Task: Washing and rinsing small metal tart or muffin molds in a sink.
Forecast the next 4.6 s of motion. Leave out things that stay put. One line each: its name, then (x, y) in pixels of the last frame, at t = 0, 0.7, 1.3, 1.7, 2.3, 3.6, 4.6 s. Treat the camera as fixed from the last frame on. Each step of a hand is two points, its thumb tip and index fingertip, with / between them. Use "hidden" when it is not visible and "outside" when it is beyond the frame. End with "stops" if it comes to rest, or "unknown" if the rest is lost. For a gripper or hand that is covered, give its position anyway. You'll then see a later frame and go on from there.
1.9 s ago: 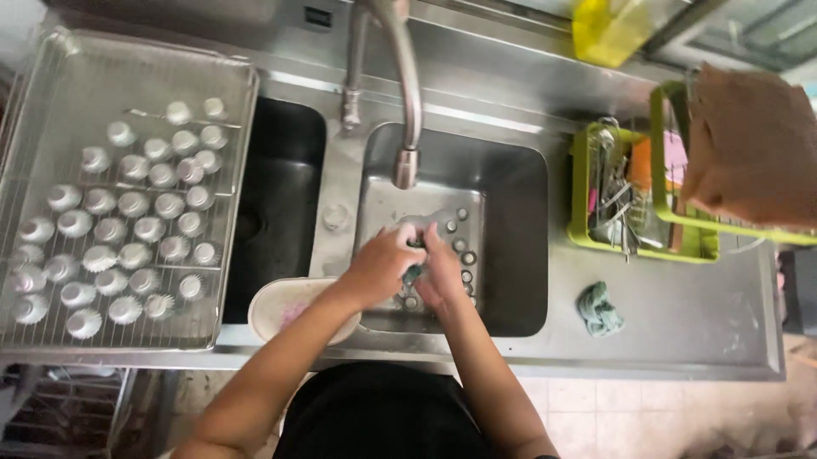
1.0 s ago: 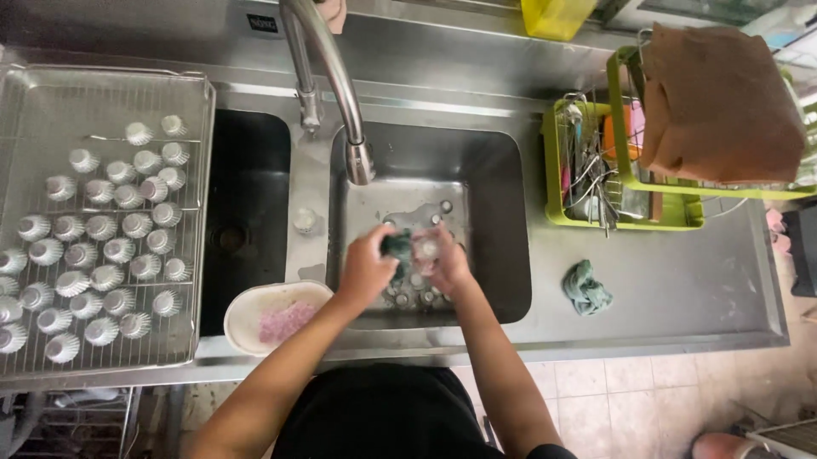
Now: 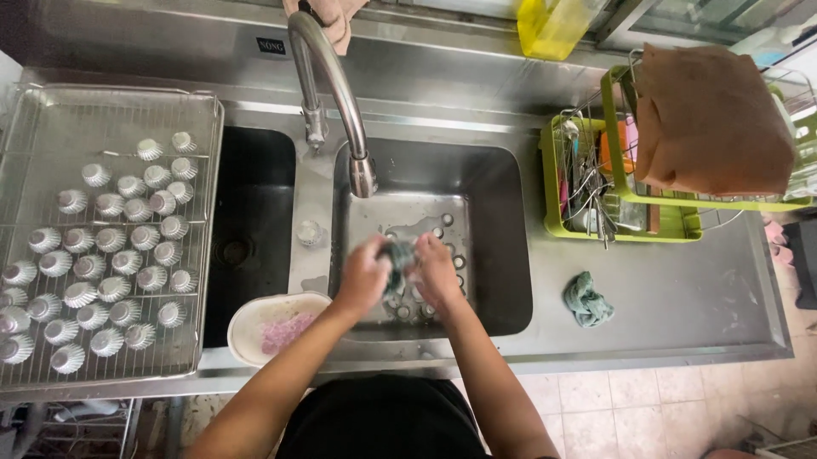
dark green scouring pad: (397, 261) (334, 242) (261, 275) (298, 300) (272, 303) (397, 268) (396, 284)
small fluted metal mold: (416, 261) (352, 263) (303, 227) stops
left hand: (388, 266)/(398, 257) (338, 248)/(320, 237) (271, 275)/(261, 282) (285, 330)/(313, 299) (285, 312)/(280, 304) (402, 273)/(404, 258) (404, 282)/(402, 270)
right hand: (420, 236)/(411, 248) (352, 240)/(330, 247) (298, 235)/(289, 207) (420, 260)/(412, 251) (422, 324)/(417, 319) (419, 252)/(401, 251) (410, 255)/(399, 258)

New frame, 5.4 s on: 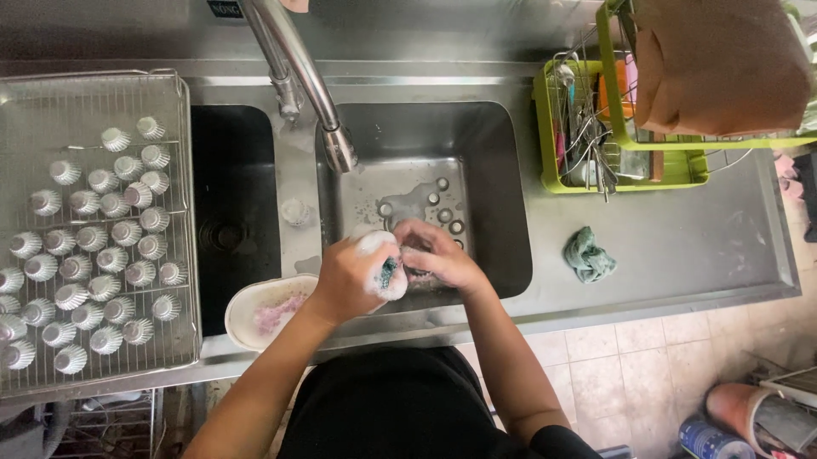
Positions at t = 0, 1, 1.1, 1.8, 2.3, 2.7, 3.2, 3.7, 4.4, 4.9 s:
dark green scouring pad: (387, 269) (382, 247) (383, 243) (387, 232) (391, 244) (386, 248) (340, 249) (272, 299) (392, 234) (403, 258)
small fluted metal mold: (410, 259) (403, 238) (405, 239) (428, 229) (428, 250) (427, 248) (374, 247) (299, 211) stops
small fluted metal mold: hidden hidden hidden hidden hidden hidden hidden hidden (404, 246) (420, 253)
left hand: (400, 269)/(395, 255) (395, 245)/(392, 235) (398, 247)/(393, 239) (398, 240)/(388, 210) (401, 249)/(392, 229) (395, 252)/(397, 234) (329, 237)/(331, 232) (266, 286)/(269, 288) (387, 236)/(381, 217) (409, 231)/(404, 220)
right hand: (406, 257)/(398, 247) (396, 256)/(394, 223) (393, 259)/(392, 227) (436, 232)/(418, 214) (420, 249)/(406, 237) (414, 251)/(404, 235) (355, 251)/(357, 243) (283, 203)/(297, 193) (389, 246)/(382, 231) (403, 255)/(401, 246)

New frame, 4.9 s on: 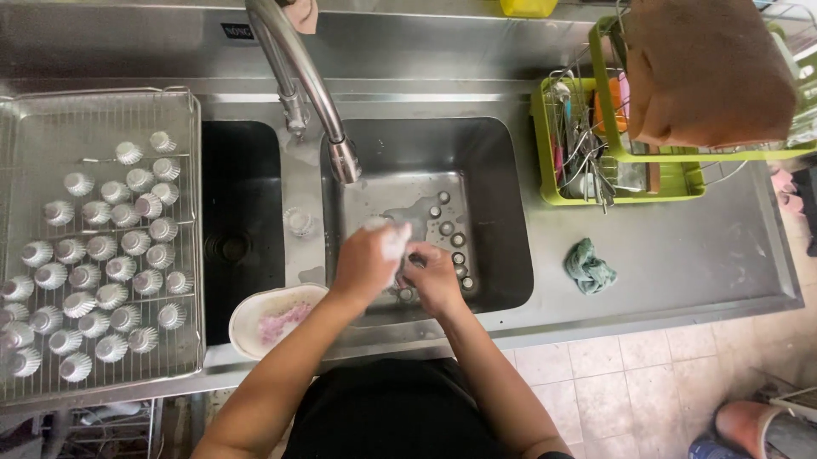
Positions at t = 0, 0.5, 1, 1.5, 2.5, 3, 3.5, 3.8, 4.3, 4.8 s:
dark green scouring pad: (398, 265) (382, 247) (368, 254) (308, 265) (362, 252) (382, 265) (369, 273) (363, 274) (365, 263) (372, 262)
small fluted metal mold: (415, 260) (399, 252) (389, 252) (338, 245) (293, 223) stops
left hand: (404, 238)/(399, 228) (384, 256)/(384, 240) (380, 253)/(378, 245) (310, 268)/(311, 264) (370, 257)/(363, 237) (383, 269)/(383, 248) (378, 271)/(373, 260) (376, 273)/(369, 264) (371, 252)/(359, 245) (386, 253)/(369, 249)
right hand: (399, 263)/(397, 254) (399, 235)/(384, 228) (391, 247)/(368, 232) (342, 248)/(335, 240) (386, 222)/(362, 234) (396, 243)/(387, 259) (385, 241)/(372, 261) (391, 230)/(372, 245) (390, 262)/(375, 241) (398, 254)/(382, 234)

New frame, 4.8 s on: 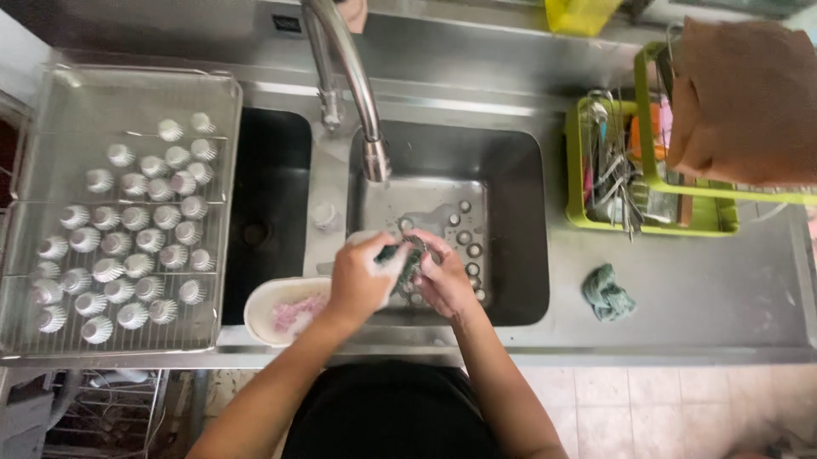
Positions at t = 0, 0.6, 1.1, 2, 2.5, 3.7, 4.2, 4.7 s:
dark green scouring pad: (400, 260) (398, 266) (402, 266) (288, 295) (343, 269) (389, 260) (350, 258) (301, 296)
small fluted metal mold: (419, 251) (416, 252) (419, 260) (323, 212) (322, 207) (322, 207) (322, 207) hidden
small fluted metal mold: hidden hidden hidden hidden (369, 241) (400, 253) (358, 256) (327, 205)
left hand: (414, 253)/(398, 248) (409, 267)/(409, 253) (410, 265)/(413, 257) (290, 268)/(284, 267) (343, 249)/(343, 240) (385, 232)/(381, 228) (340, 250)/(334, 227) (311, 293)/(305, 283)
right hand: (425, 256)/(411, 234) (423, 259)/(405, 242) (424, 260)/(407, 244) (326, 210)/(338, 208) (366, 208)/(347, 231) (402, 239)/(382, 232) (359, 232)/(335, 232) (307, 218)/(315, 187)

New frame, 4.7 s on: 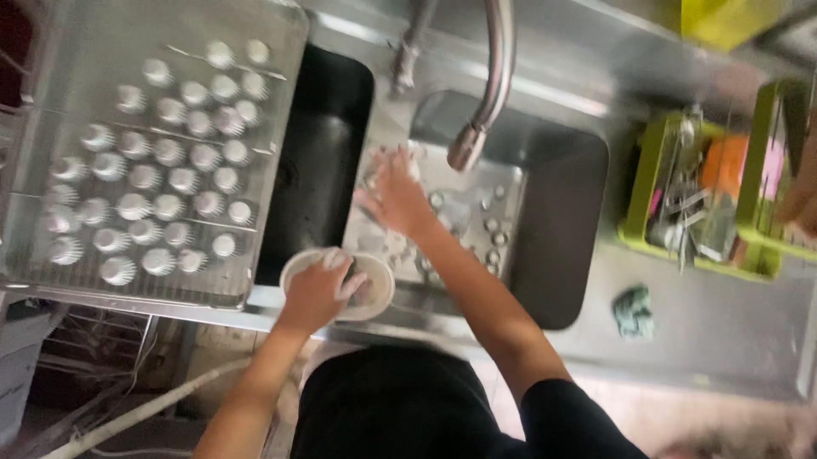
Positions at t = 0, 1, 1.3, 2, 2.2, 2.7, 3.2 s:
dark green scouring pad: (347, 274) (336, 260) (344, 258) (400, 266) (484, 260) (496, 275) (472, 260)
small fluted metal mold: hidden hidden (419, 280) (474, 248) (500, 251) (493, 265) (471, 255)
left hand: (360, 274)/(352, 260) (336, 287)/(339, 253) (344, 280)/(344, 252) (412, 272)/(408, 250) (495, 264)/(491, 246) (486, 281)/(505, 273) (463, 263)/(473, 235)
right hand: (363, 188)/(378, 155) (422, 291)/(416, 281) (423, 299)/(422, 295) (479, 251)/(472, 239) (514, 245)/(493, 238) (508, 238)/(480, 244) (472, 242)/(457, 235)

